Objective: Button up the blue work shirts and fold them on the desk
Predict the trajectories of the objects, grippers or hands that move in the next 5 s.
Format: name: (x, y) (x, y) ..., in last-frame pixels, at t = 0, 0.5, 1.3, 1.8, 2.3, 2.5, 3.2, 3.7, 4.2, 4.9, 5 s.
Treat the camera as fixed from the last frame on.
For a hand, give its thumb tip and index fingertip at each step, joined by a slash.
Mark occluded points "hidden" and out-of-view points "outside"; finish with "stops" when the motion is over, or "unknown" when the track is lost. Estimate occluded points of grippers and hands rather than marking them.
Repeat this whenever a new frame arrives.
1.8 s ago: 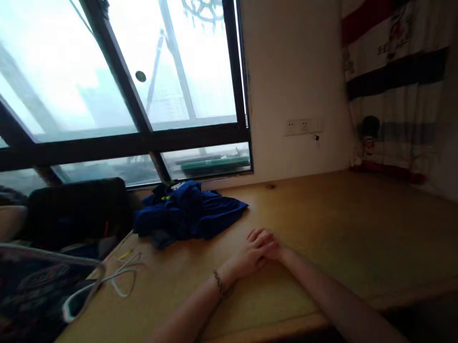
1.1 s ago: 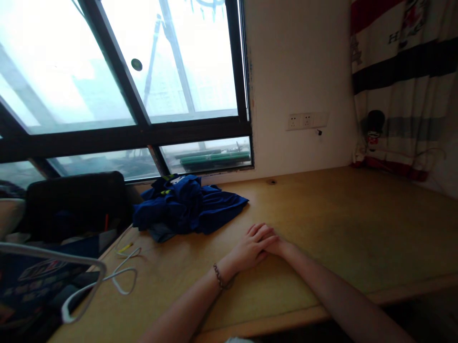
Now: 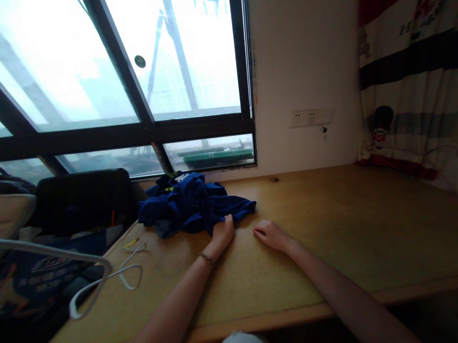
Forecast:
dark blue work shirt with reflective stripes: (195, 204) (199, 209) (200, 210) (201, 208) (205, 212) stops
left hand: (230, 221)/(231, 218) (248, 229)/(249, 231) (255, 235)/(252, 218) (243, 226)/(249, 222) (250, 224)/(252, 221) (252, 223)/(253, 221) (252, 223)/(253, 222) (252, 223)/(254, 223) stops
right hand: (256, 232)/(253, 235) (255, 234)/(253, 225) (258, 233)/(260, 230) (256, 230)/(254, 220) (254, 238)/(253, 218) (255, 238)/(253, 222) (255, 237)/(253, 223) (255, 238)/(253, 225) (255, 239)/(254, 230) (256, 240)/(258, 235) (256, 240)/(259, 235)

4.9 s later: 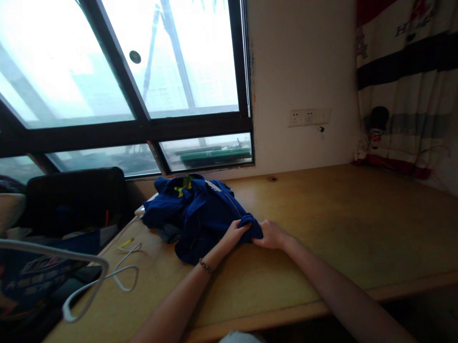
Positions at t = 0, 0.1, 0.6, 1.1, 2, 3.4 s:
dark blue work shirt with reflective stripes: (204, 212) (204, 213) (205, 213) (208, 211) (232, 203) hidden
light blue work shirt: (169, 232) (169, 232) (169, 232) (169, 232) (203, 238) (209, 209)
left hand: (251, 224)/(253, 224) (252, 224)/(253, 224) (253, 224)/(254, 224) (254, 229)/(246, 207) (234, 219)/(225, 203) (246, 226)/(246, 222)
right hand: (254, 239)/(256, 234) (254, 239)/(256, 234) (256, 239)/(258, 236) (264, 221)/(262, 218) (309, 192)/(299, 190) unknown

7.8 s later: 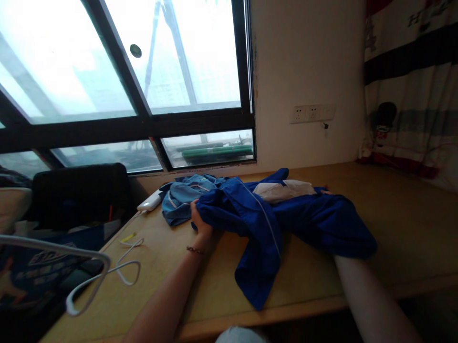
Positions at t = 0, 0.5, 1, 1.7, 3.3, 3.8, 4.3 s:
dark blue work shirt with reflective stripes: hidden (273, 219) (271, 234) (273, 233) (274, 235) (283, 233) (285, 248)

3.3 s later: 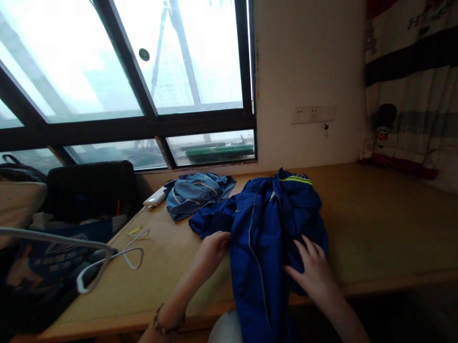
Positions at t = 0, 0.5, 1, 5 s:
dark blue work shirt with reflective stripes: (270, 229) (280, 229) (282, 243) (283, 255)
left hand: (231, 242)/(239, 242) (241, 208)/(242, 201) (242, 204)/(245, 198) (241, 238)/(236, 216)

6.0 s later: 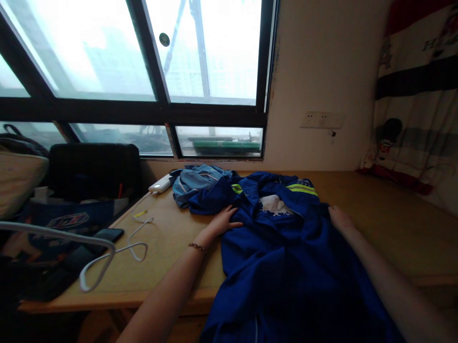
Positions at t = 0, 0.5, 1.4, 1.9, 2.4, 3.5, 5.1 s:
dark blue work shirt with reflective stripes: (283, 250) (282, 251) (298, 245) (306, 242) (304, 243) (296, 236) hidden

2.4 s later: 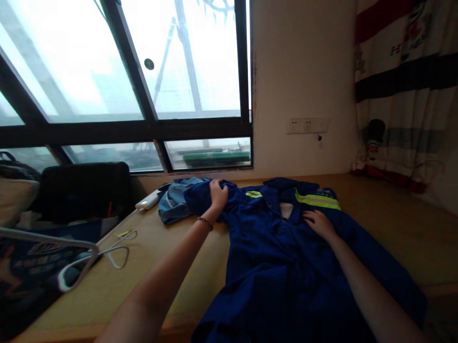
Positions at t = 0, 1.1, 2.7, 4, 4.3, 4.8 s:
dark blue work shirt with reflective stripes: (288, 257) (280, 250) hidden (263, 253) (258, 256) (254, 253)
left hand: (226, 185)/(224, 181) (268, 226)/(271, 219) (257, 224)/(261, 226) (261, 218)/(265, 214) (254, 219)/(254, 214) (246, 203)/(247, 208)

